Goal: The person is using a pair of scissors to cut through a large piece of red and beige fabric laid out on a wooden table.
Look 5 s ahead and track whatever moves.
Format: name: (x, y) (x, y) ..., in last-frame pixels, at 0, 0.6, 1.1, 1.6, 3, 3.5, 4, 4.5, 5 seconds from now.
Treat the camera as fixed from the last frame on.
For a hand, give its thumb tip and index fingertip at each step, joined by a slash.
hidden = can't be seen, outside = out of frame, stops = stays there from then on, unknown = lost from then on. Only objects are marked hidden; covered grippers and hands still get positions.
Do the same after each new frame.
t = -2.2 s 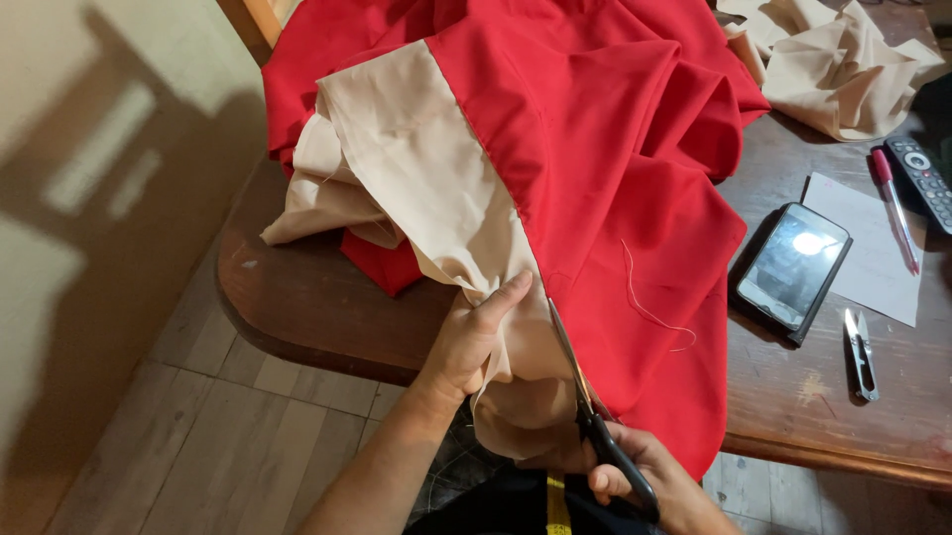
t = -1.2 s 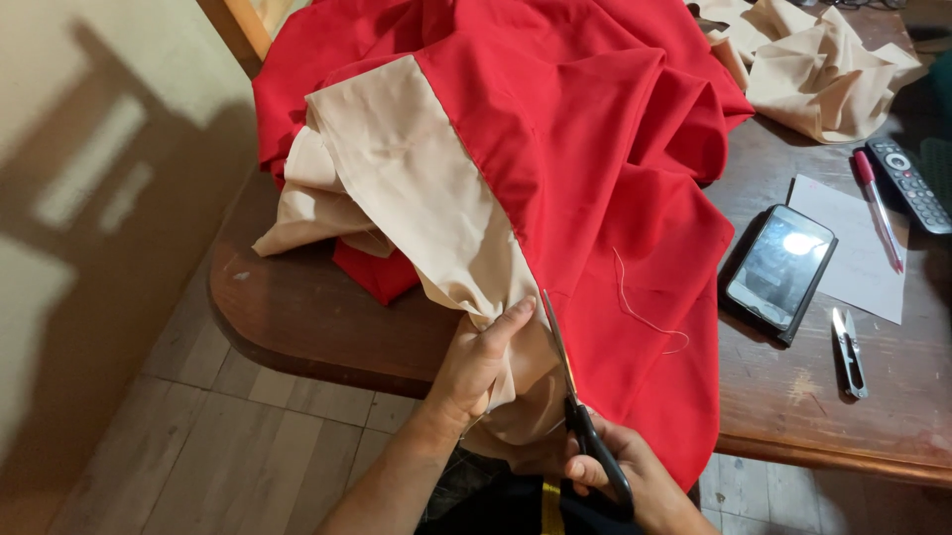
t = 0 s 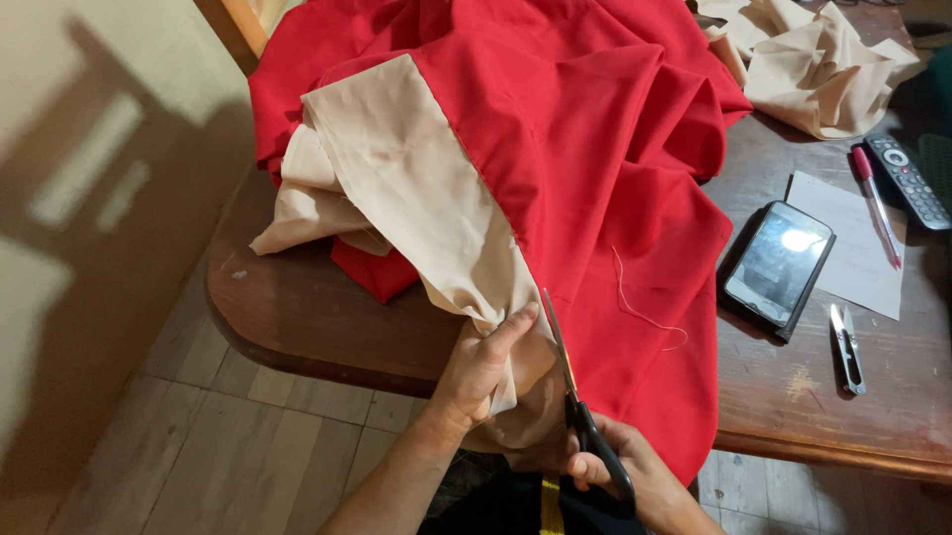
black-handled scissors: (576, 404) (577, 414) (574, 414) (576, 413) (580, 411) (577, 414) (598, 460) (584, 435) (585, 429)
large red fabric with beige band: (515, 208) (515, 210) (519, 217) (517, 217) (519, 218) (519, 217) (517, 223) stops
left hand: (534, 305)/(544, 293) (540, 313)/(547, 292) (543, 348)/(546, 336) (548, 352)/(546, 339) (558, 390)/(554, 375) (551, 395)/(545, 386) (475, 329)/(499, 317) (538, 351)/(540, 347) (538, 347)/(537, 341)
right hand: (567, 460)/(575, 459) (570, 467)/(578, 473) (567, 462)/(572, 483) (568, 463)/(579, 480) (582, 459)/(577, 470) (577, 462)/(582, 481) (607, 525)/(590, 503) (602, 506)/(584, 497) (595, 495)/(588, 491)

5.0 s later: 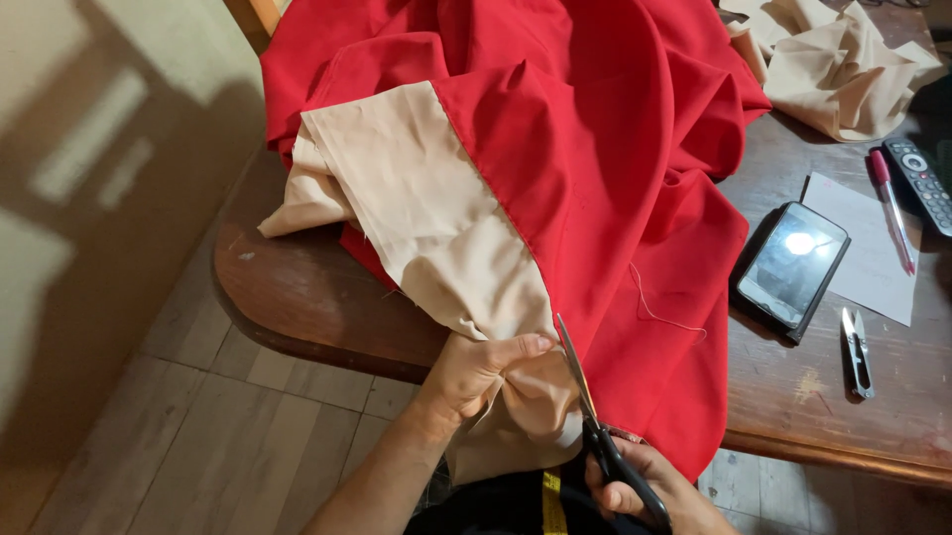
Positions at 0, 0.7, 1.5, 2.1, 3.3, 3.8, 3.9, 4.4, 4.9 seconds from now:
black-handled scissors: (593, 425) (597, 430) (594, 416) (599, 415) (607, 456) (600, 428) (600, 424) (602, 418) (606, 414)
left hand: (550, 341)/(549, 335) (557, 342)/(552, 318) (570, 358)/(568, 334) (581, 373)/(564, 311) (564, 340)/(534, 340) (565, 351)/(557, 341) (567, 357)/(561, 346) (579, 357)/(576, 333) (583, 370)/(578, 350)
right hand: (604, 491)/(594, 486) (598, 498)/(603, 496) (589, 477)/(595, 483) (597, 470)/(590, 478) (615, 518)/(606, 514) (616, 498)/(574, 465) (605, 488)/(584, 478) (606, 482)/(588, 483) (613, 476)/(593, 480)

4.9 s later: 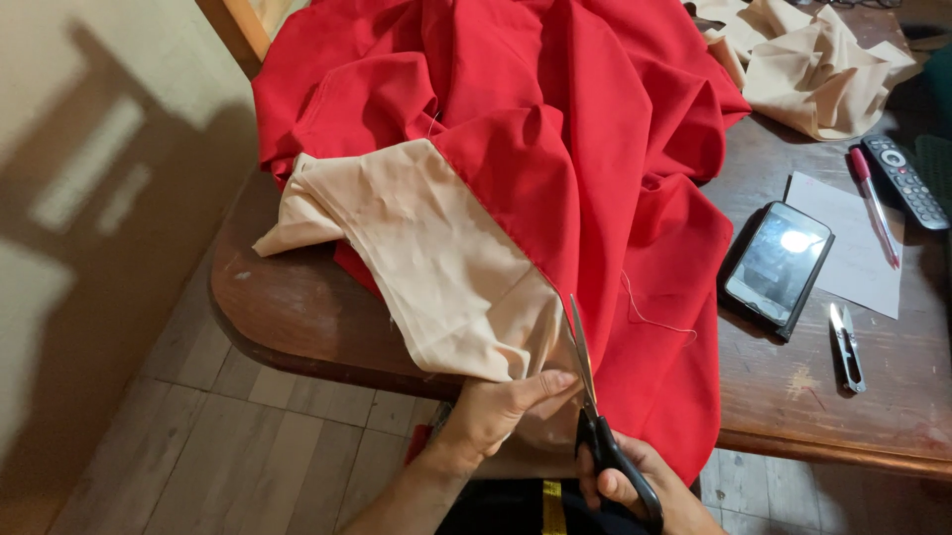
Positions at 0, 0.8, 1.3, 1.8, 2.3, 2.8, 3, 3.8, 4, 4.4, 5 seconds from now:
black-handled scissors: (597, 416) (598, 427) (611, 463) (598, 457) (585, 430) (587, 434) (587, 426) (585, 429) (592, 446) (583, 430) (580, 417)
left hand: (572, 374)/(567, 355) (547, 397)/(543, 373) (478, 329)/(508, 292) (535, 355)/(533, 343) (537, 352)/(535, 347) (541, 355)/(551, 348) (550, 366)/(558, 342) (553, 364)/(523, 381) (531, 341)/(527, 314) (539, 349)/(532, 334) (547, 354)/(544, 332)
right hand: (604, 477)/(587, 483) (602, 491)/(607, 495) (623, 530)/(613, 505) (614, 519)/(595, 496) (594, 506)/(592, 489) (588, 506)/(594, 498) (591, 498)/(586, 480) (583, 495)/(595, 497) (591, 516)/(596, 503) (589, 501)/(573, 476) (579, 487)/(565, 468)

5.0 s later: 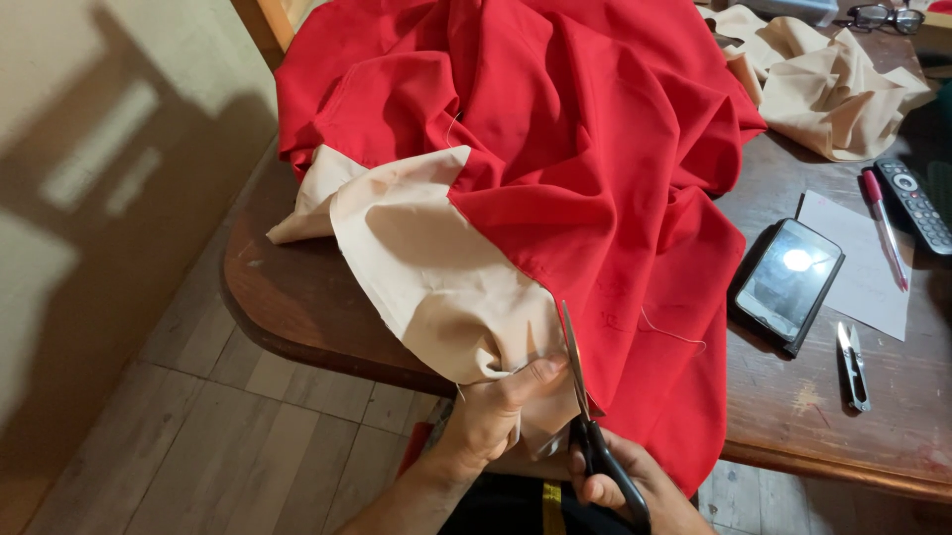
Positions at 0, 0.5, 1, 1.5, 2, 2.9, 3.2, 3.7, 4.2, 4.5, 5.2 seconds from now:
black-handled scissors: (588, 419) (589, 417) (589, 418) (613, 470) (603, 459) (596, 432) (600, 428) (600, 429) (598, 427) stops
left hand: (562, 354)/(560, 332) (564, 352)/(553, 334) (560, 365)/(553, 337) (447, 317)/(513, 306) (532, 355)/(502, 361) (546, 347)/(487, 363) (544, 348)/(502, 352) (552, 348)/(508, 355) (563, 364)/(521, 366) (561, 367)/(521, 365) (566, 376)/(512, 387)
right hand: (586, 488)/(570, 470) (590, 481)/(587, 491) (586, 480)/(593, 490) (624, 533)/(620, 523) (612, 526)/(600, 486) (626, 505)/(591, 489) (633, 500)/(607, 490) (602, 499)/(610, 487) (599, 501)/(594, 481) (594, 496)/(594, 479) (595, 494)/(602, 488)

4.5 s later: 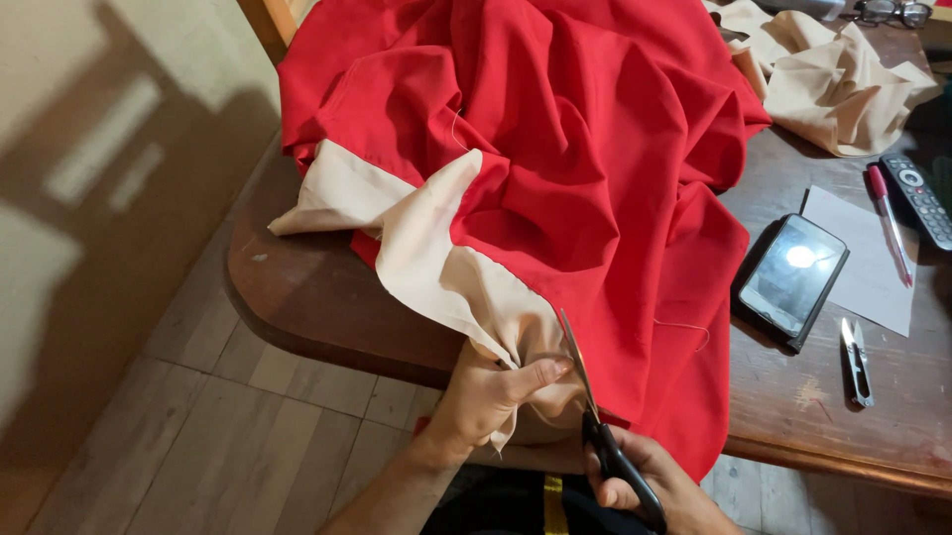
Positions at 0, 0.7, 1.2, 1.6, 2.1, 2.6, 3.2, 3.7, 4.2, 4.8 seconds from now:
black-handled scissors: (597, 421) (595, 419) (594, 422) (594, 422) (600, 431) (608, 459) (600, 446) (583, 410) stops
left hand: (563, 363)/(523, 361) (568, 373)/(514, 383) (569, 381)/(516, 390) (567, 385)/(515, 387) (491, 366)/(487, 371) (438, 280)/(467, 248) (522, 329)/(497, 324) (509, 324)/(457, 240) (513, 327)/(437, 286) (528, 338)/(485, 323)
right hand: (595, 492)/(595, 476) (596, 490)/(603, 484) (591, 491)/(602, 480) (597, 493)/(599, 481) (597, 502)/(616, 491) (609, 518)/(633, 513) (608, 518)/(595, 471) (599, 488)/(583, 461) (591, 482)/(588, 459) (582, 483)/(587, 462)

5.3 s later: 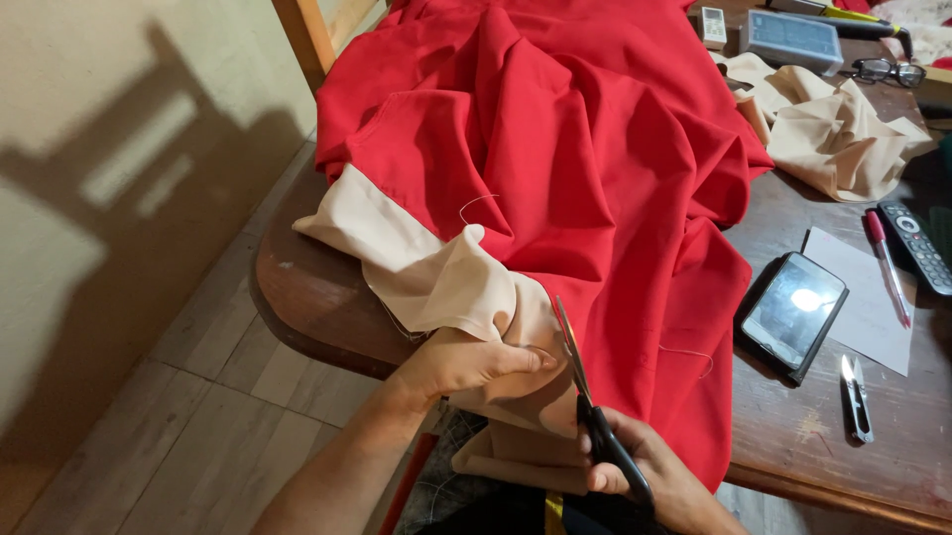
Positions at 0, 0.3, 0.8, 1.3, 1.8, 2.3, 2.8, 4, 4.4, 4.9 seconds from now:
black-handled scissors: (589, 406) (589, 406) (590, 408) (588, 405) (592, 419) (587, 444) (577, 418) (578, 422) (580, 418) (593, 436)
left hand: (555, 357)/(532, 339) (553, 358)/(537, 338) (557, 361)/(513, 341) (544, 331)/(547, 329) (562, 363)/(508, 346) (514, 306)/(503, 307) (534, 347)/(514, 343) (543, 358)/(534, 350) (550, 366)/(530, 366) (468, 307)/(466, 305)
right hand: (583, 477)/(586, 454) (581, 473)/(590, 458) (586, 480)/(586, 459) (577, 473)/(595, 459) (578, 484)/(593, 475) (577, 510)/(566, 478) (584, 487)/(580, 472) (575, 489)/(579, 475) (572, 481)/(580, 473) (591, 504)/(586, 484)

